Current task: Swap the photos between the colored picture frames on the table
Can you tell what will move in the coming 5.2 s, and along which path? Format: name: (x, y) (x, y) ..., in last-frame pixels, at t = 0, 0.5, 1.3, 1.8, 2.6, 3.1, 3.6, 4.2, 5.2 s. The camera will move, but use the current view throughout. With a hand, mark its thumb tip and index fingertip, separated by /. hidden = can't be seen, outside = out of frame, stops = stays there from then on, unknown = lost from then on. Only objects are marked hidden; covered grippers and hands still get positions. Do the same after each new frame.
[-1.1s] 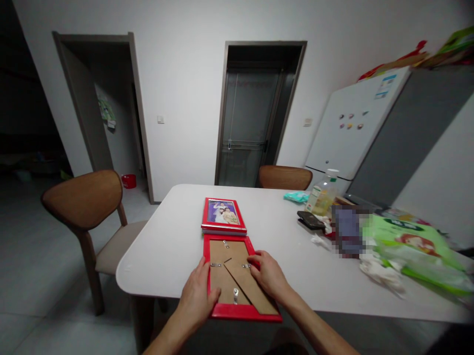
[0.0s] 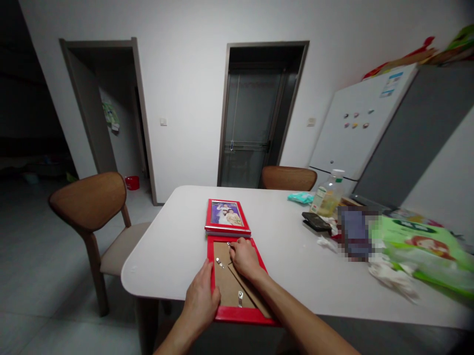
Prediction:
red picture frame: (237, 278) (237, 278) (237, 278) (237, 278) (241, 279) (243, 280) (243, 280) (258, 280) (249, 289)
brown backing board: (236, 276) (236, 276) (236, 276) (237, 271) (181, 268) (179, 270) (173, 271) stops
photo of couple in red dress and dark suit: hidden hidden hidden hidden (236, 274) (237, 272) (242, 276) (247, 269) (208, 279)
left hand: (214, 286)/(213, 261) (214, 287)/(214, 261) (214, 288)/(214, 263) (220, 281)/(217, 261) (167, 261)/(166, 257) (160, 261)/(158, 253) (228, 299)/(226, 273) (264, 314)/(250, 268) (186, 295)/(184, 278)
right hand: (231, 248)/(231, 249) (236, 270)/(229, 259) (238, 289)/(233, 280) (242, 273)/(235, 257) (265, 268)/(262, 251) (246, 282)/(242, 282) (258, 273)/(256, 269) (265, 258)/(257, 253) (270, 271)/(268, 267)

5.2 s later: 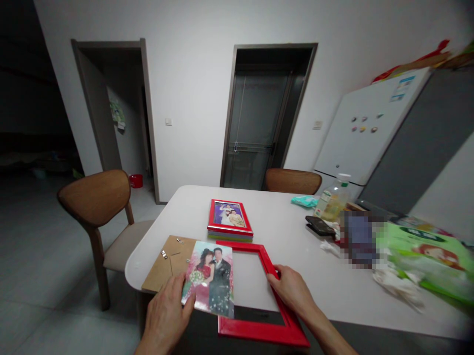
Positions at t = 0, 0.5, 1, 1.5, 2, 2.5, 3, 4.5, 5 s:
brown backing board: (173, 265) (173, 265) (173, 265) (173, 265) (173, 265) (173, 265) (173, 265) (176, 268) (210, 261)
photo of couple in red dress and dark suit: (210, 277) (207, 269) (244, 268) (247, 279) (247, 278) (247, 277) (247, 275) stops
left hand: (188, 291)/(186, 275) (202, 294)/(216, 272) (226, 275)/(220, 257) (237, 341)/(240, 296) (237, 335)/(242, 295) (239, 335)/(243, 302) (237, 334)/(240, 314) (159, 292)/(165, 271) (199, 294)/(199, 270)
right hand: (272, 272)/(270, 268) (266, 265)/(263, 256) (257, 260)/(251, 249) (261, 264)/(249, 253) (263, 262)/(257, 258) (261, 263)/(259, 263) (261, 258)/(257, 255) (180, 287)/(182, 261) (225, 282)/(218, 261)

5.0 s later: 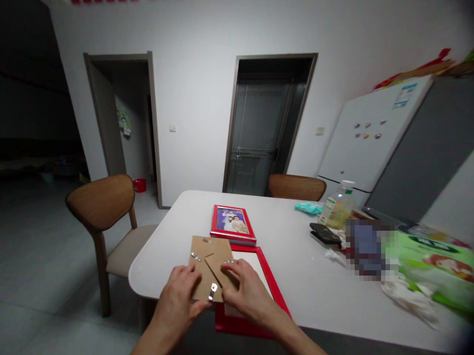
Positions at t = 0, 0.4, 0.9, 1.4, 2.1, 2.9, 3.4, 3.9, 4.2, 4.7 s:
brown backing board: (212, 268) (245, 284) stops
left hand: (201, 301)/(201, 277) (242, 320)/(239, 301) (240, 345)/(235, 310) (238, 341)/(234, 307) (238, 336)/(234, 296) (237, 336)/(233, 298) (237, 337)/(234, 306) (236, 339)/(232, 299) (237, 339)/(233, 304) (236, 343)/(229, 296)
right hand: (227, 290)/(220, 268) (268, 304)/(255, 287) (258, 304)/(249, 287) (263, 278)/(256, 276) (262, 278)/(255, 281) (259, 300)/(250, 295) (250, 338)/(241, 319) (226, 275)/(223, 280) (223, 276)/(218, 283) (232, 252)/(232, 256)

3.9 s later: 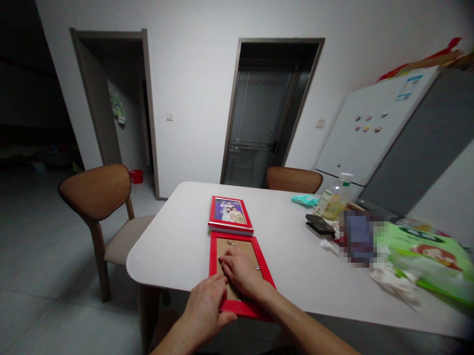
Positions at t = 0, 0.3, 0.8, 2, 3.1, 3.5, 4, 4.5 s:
red picture frame: (239, 273) (239, 273) (239, 273) (252, 256) (301, 259) (295, 257) (297, 261) (297, 261)
photo of couple in red dress and dark suit: hidden hidden hidden (257, 256) (301, 257) (298, 255) (297, 259) (297, 259)
red picture frame: (230, 213) (230, 213) (230, 213) (230, 213) (230, 213) (230, 213) (227, 220) (248, 251)
left hand: (233, 321)/(230, 285) (234, 321)/(230, 289) (232, 325)/(227, 282) (257, 288)/(239, 253) (287, 287)/(283, 268) (244, 250)/(236, 239) (223, 230)/(223, 230) (254, 288)/(263, 269)
right hand: (224, 262)/(220, 267) (221, 263)/(216, 270) (230, 241)/(229, 245) (263, 267)/(257, 254) (314, 253)/(308, 250) (266, 232)/(266, 227) (234, 242)/(229, 234) unknown

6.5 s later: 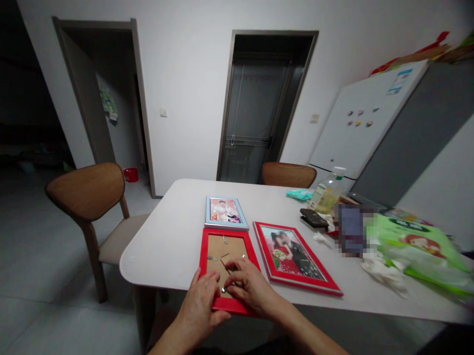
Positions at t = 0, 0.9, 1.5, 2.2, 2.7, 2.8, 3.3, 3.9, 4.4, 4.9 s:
brown backing board: (230, 266) (230, 266) (230, 267) (216, 260) (180, 258) (180, 261) (163, 259) stops
purple wedding photo with cream card back: hidden hidden hidden (232, 268) (232, 268) (232, 268) (234, 258) (195, 260) (197, 263) (195, 260)
left hand: (226, 320)/(223, 298) (228, 317)/(224, 293) (228, 319)/(224, 294) (205, 258)/(199, 245) (166, 254)/(164, 243) (166, 256)/(164, 241) (253, 292)/(251, 260) (176, 274)/(172, 257) (175, 282)/(173, 269) (203, 293)/(209, 263)
right hand: (229, 289)/(225, 290) (227, 241)/(225, 241) (235, 278)/(232, 263) (227, 267)/(222, 251) (253, 262)/(249, 252) (254, 259)/(249, 248) (251, 244)/(254, 227) (253, 256)/(250, 248) (251, 259)/(251, 259) (215, 256)/(217, 235)

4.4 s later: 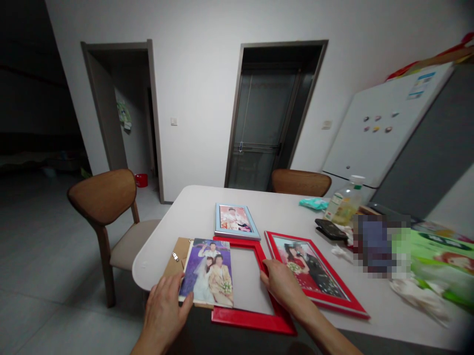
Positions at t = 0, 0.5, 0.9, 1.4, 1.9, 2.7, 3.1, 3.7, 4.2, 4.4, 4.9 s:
brown backing board: (179, 264) (179, 264) (179, 264) (179, 264) (179, 264) (189, 271) (202, 258) (245, 278) stops
purple wedding photo with cream card back: (209, 272) (207, 269) (215, 256) (262, 278) (247, 276) (246, 276) (246, 276) hidden hidden hidden hidden
left hand: (186, 290)/(185, 276) (215, 304)/(220, 273) (206, 253)/(208, 243) (225, 284)/(222, 264) (240, 320)/(238, 288) (172, 298)/(176, 270) (192, 287)/(189, 266) (233, 305)/(235, 299) (244, 331)/(235, 292) (244, 329)/(234, 289) (241, 329)/(232, 284)
right hand: (264, 270)/(264, 270) (227, 266)/(229, 243) (234, 250)/(232, 243) (271, 263)/(263, 253) (257, 260)/(249, 255) (200, 283)/(203, 267) (215, 286)/(208, 267) (262, 302)/(251, 285) (261, 273)/(258, 275) (262, 274)/(261, 280) (248, 314)/(239, 311)

